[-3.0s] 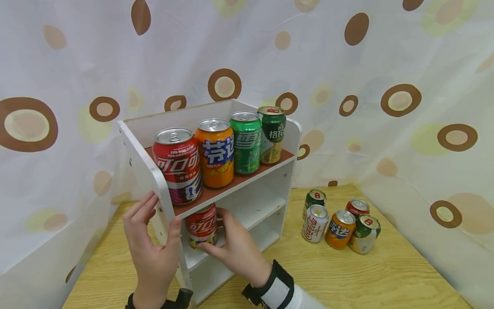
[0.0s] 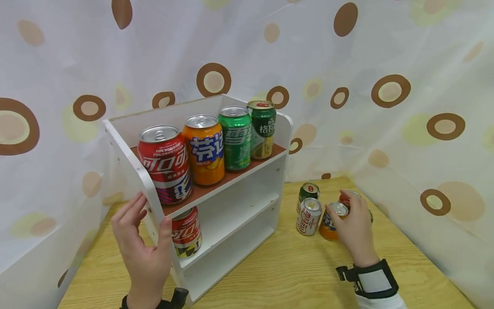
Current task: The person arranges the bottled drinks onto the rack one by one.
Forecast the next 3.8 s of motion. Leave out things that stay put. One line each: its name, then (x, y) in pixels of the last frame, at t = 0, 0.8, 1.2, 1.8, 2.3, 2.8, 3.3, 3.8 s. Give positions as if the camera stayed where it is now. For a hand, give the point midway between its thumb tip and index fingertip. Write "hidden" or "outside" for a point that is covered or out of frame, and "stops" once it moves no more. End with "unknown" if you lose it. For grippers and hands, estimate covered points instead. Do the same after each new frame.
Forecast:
dark green and gold kvass can: hidden (356, 222) (358, 223) (359, 224) (363, 221) (367, 208) (349, 198) (319, 194)
right hand: (337, 197) (361, 213) (361, 216) (361, 217) (365, 211) (367, 201) (350, 190) (321, 187)

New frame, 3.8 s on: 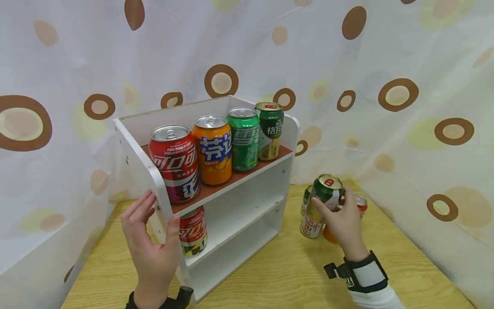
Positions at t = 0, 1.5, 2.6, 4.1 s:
dark green and gold kvass can: (325, 197) (270, 195) (254, 194) (253, 192)
right hand: (326, 189) (272, 187) (257, 184) (259, 194)

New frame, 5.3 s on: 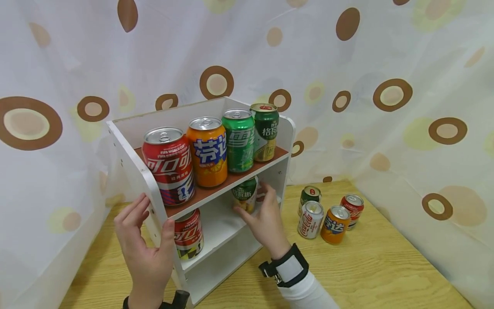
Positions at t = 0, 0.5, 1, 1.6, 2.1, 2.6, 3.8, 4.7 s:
dark green and gold kvass can: (245, 195) (245, 195) (245, 195) (242, 196) (242, 197) (242, 196) (241, 197) (229, 205)
right hand: (254, 193) (252, 196) (253, 195) (252, 196) (251, 195) (252, 195) (250, 196) (239, 204)

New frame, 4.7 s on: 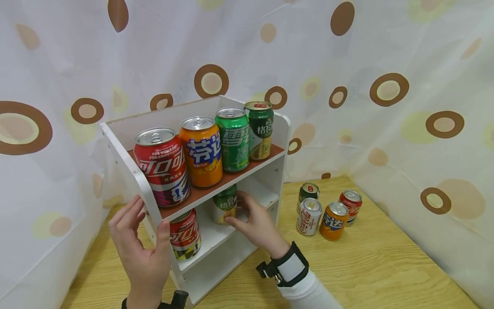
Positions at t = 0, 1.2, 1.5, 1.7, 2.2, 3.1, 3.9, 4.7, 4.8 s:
dark green and gold kvass can: (225, 204) (210, 215) stops
right hand: (236, 203) (221, 213) (221, 213) (221, 213) (229, 211) (329, 183) (360, 187) (350, 192) (350, 191)

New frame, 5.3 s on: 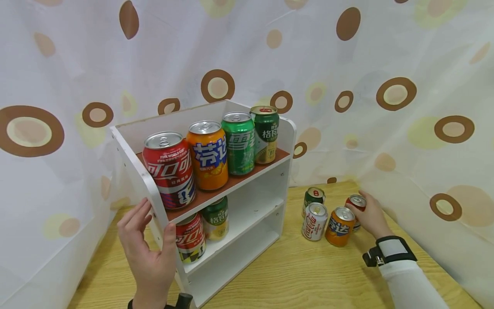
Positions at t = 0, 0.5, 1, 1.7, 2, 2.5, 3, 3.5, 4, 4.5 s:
red cola can: (355, 210) (354, 209) (354, 209) (355, 210) (360, 209) (366, 198) (357, 187) (335, 189) (317, 189) (296, 197)
right hand: (355, 195) (355, 198) (359, 202) (360, 207) (362, 203) (367, 191) (360, 179) (338, 180) (318, 180) (298, 186)

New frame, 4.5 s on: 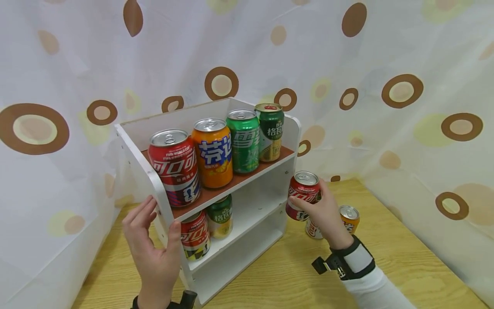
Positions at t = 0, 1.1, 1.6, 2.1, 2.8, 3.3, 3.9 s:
red cola can: (303, 196) (269, 203) (264, 199) (261, 197) stops
right hand: (303, 185) (268, 193) (264, 187) (262, 183) (262, 183) (264, 192) (266, 190)

